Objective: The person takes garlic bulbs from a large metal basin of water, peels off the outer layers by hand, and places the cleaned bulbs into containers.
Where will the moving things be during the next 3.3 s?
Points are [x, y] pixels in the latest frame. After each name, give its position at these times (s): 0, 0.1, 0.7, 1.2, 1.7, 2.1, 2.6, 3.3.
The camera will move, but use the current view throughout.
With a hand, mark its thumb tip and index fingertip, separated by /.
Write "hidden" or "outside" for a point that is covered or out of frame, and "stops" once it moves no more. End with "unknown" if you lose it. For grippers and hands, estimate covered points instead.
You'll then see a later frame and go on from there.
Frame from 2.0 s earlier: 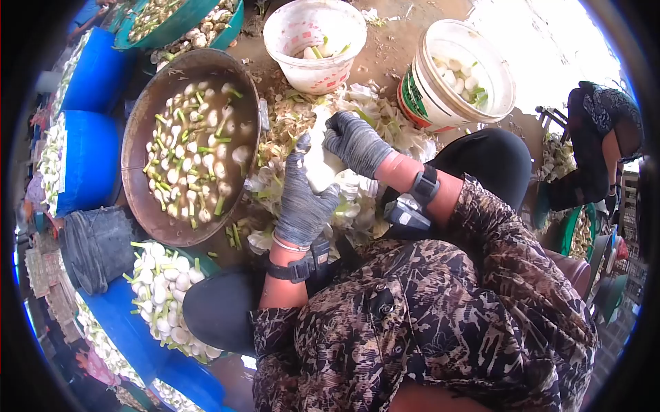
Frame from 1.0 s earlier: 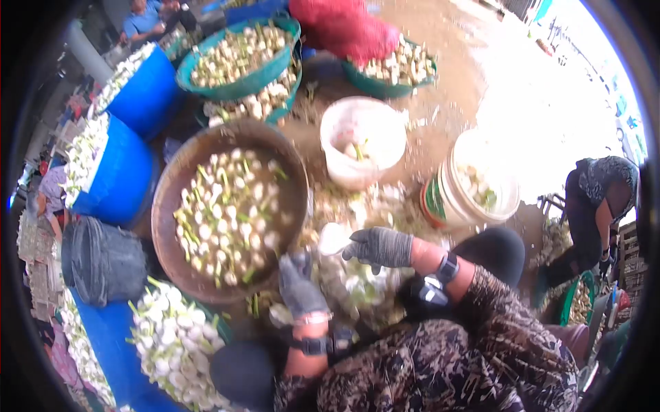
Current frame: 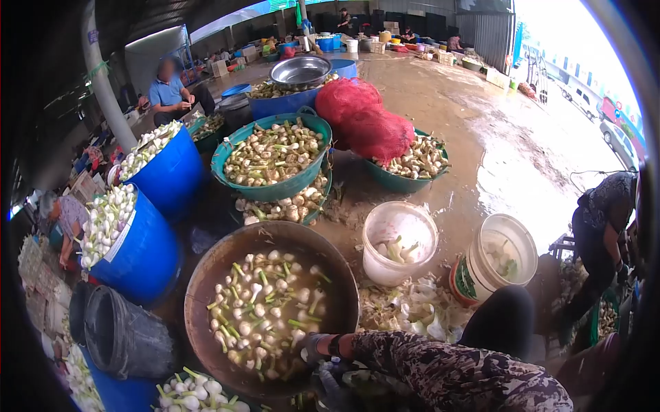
garlic bulb with green stem: [310, 345] [308, 347] [394, 344] [405, 339] [409, 337] [414, 344] [410, 339] [417, 339]
left hand: [321, 370]/[323, 364] [319, 370]/[320, 363] [392, 349]/[387, 340] [409, 342]/[395, 337] [409, 341]/[396, 335] [413, 351]/[399, 337] [409, 346]/[395, 338] [416, 346]/[400, 335]
right hand: [312, 359]/[305, 352] [316, 353]/[305, 340] [422, 325]/[416, 319] [421, 325]/[426, 323] [424, 327]/[424, 321] [436, 305]/[438, 299] [430, 325]/[432, 322] [435, 322]/[437, 319]

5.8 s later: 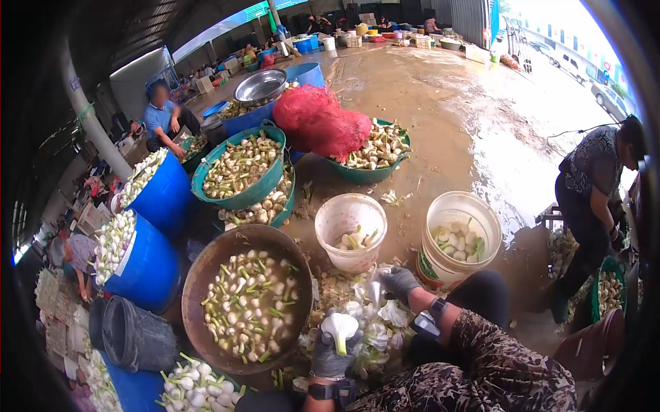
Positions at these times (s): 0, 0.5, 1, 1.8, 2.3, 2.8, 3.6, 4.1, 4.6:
garlic bulb with green stem: [339, 328] [342, 332] [371, 280] [349, 218] hidden hidden hidden hidden hidden
garlic bulb with green stem: hidden hidden hidden hidden hidden hidden [327, 326] [342, 323] [341, 325]
left hand: [326, 331]/[333, 308] [339, 325]/[337, 310] [295, 325]/[302, 325] [307, 332]/[312, 328] [293, 340]/[297, 335] [278, 345]/[284, 339] [331, 326]/[327, 317] [348, 323]/[340, 317] [331, 323]/[337, 312]
right hand: [376, 282]/[377, 278] [353, 344]/[360, 333] [376, 292]/[375, 294] [351, 220]/[348, 229] [275, 306]/[277, 302] [286, 343]/[282, 337] [348, 311]/[350, 307] [357, 315]/[359, 313] [367, 291]/[370, 286]

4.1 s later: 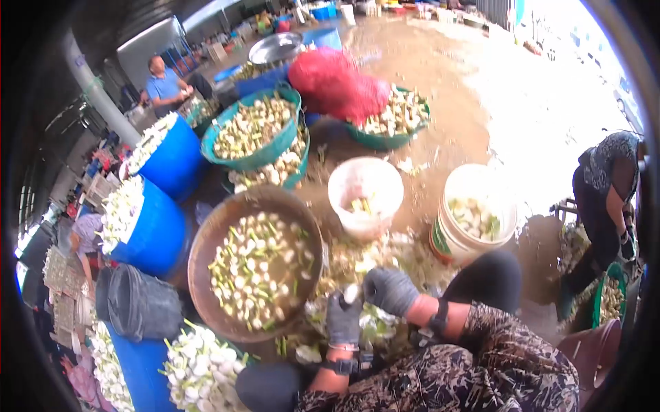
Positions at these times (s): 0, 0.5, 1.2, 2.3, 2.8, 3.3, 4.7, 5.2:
garlic bulb with green stem: [352, 294] [351, 295] [341, 306] [357, 304] [362, 307] [351, 303] [357, 298] [361, 299]
left hand: [358, 294]/[350, 286] [340, 293]/[347, 281] [340, 306]/[341, 295] [367, 307]/[359, 277] [370, 312]/[358, 281] [360, 305]/[344, 278] [357, 299]/[345, 281] [363, 306]/[346, 283]
right hand: [368, 286]/[371, 283] [380, 261]/[383, 255] [354, 293]/[352, 285] [367, 298]/[365, 289] [368, 291]/[368, 287] [373, 265]/[371, 276] [370, 271]/[370, 275] [379, 278]/[382, 257]

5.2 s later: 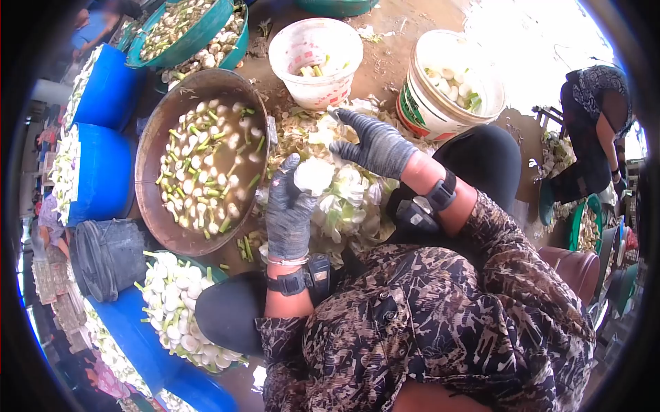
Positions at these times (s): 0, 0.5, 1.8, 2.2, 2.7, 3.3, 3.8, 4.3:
garlic bulb with green stem: [313, 176] [314, 162] hidden hidden hidden hidden hidden hidden
garlic bulb with green stem: hidden hidden [233, 161] [269, 177] [293, 176] [300, 167] [313, 175] [294, 188]
left hand: [317, 185]/[292, 156] [305, 179]/[295, 171] [236, 192]/[229, 186] [269, 180]/[268, 169] [297, 170]/[289, 166] [287, 169]/[306, 151] [317, 177]/[321, 161] [298, 185]/[289, 157]
right hand: [337, 146]/[340, 119] [308, 144]/[309, 134] [237, 174]/[219, 155] [278, 189]/[252, 153] [309, 165]/[315, 162] [317, 156]/[321, 149] [321, 163]/[329, 151] [327, 133]/[330, 129]

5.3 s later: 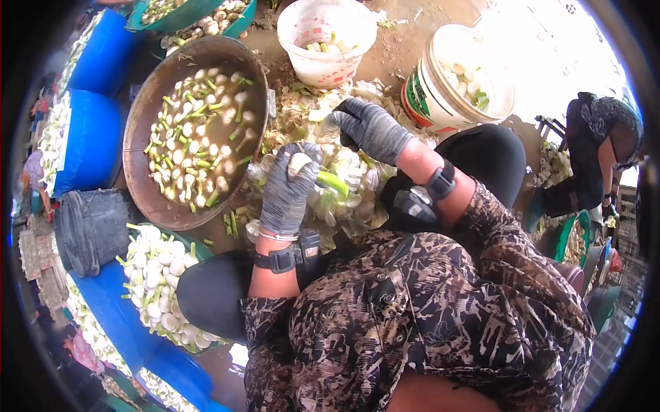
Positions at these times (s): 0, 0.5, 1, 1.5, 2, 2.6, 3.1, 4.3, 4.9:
garlic bulb with green stem: [302, 166] [306, 144] [304, 149] [310, 148] [316, 151] [459, 58] hidden hidden hidden
left hand: [318, 165]/[317, 150] [307, 145]/[298, 125] [325, 166]/[309, 140] [312, 153]/[311, 140] [319, 154]/[312, 135] [301, 159]/[272, 128] [228, 174]/[225, 161] [303, 147]/[293, 135] [306, 143]/[310, 127]
right hand: [328, 118]/[329, 124] [319, 161]/[330, 157] [345, 111]/[351, 107] [329, 123]/[333, 118] [324, 122]/[326, 126] [460, 54]/[432, 45] [235, 144]/[236, 141] [319, 136]/[326, 133] [327, 138]/[325, 124]

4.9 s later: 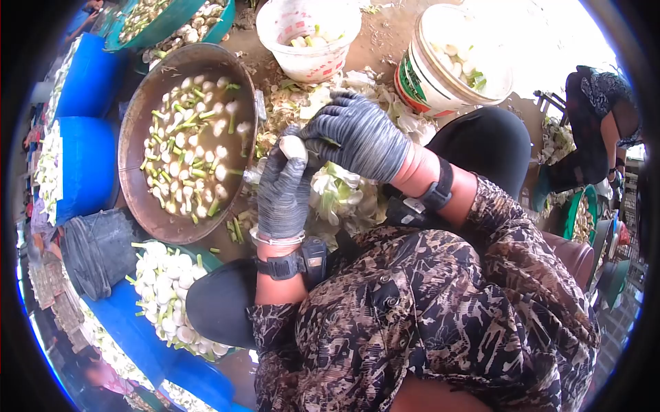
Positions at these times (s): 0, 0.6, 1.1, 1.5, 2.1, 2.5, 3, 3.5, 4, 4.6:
garlic bulb with green stem: [293, 148] [300, 156] [271, 158] [387, 46] hidden hidden hidden hidden hidden hidden
garlic bulb with green stem: hidden hidden hidden hidden hidden hidden hidden [296, 155] [265, 154] [275, 147]
left hand: [296, 150]/[299, 130] [302, 155]/[307, 140] [266, 151]/[280, 138] [309, 157]/[298, 137] [263, 170]/[263, 157] [237, 184]/[237, 173] [231, 186]/[225, 178] [300, 164]/[277, 144] [264, 159]/[256, 144] [287, 146]/[271, 136]
right hand: [317, 141]/[313, 126] [318, 142]/[322, 134] [329, 173]/[331, 168] [384, 35]/[372, 35] [232, 111]/[233, 101] [233, 166]/[228, 157] [237, 175]/[233, 163] [281, 118]/[283, 148] [296, 135]/[295, 143] [297, 135]/[305, 128]

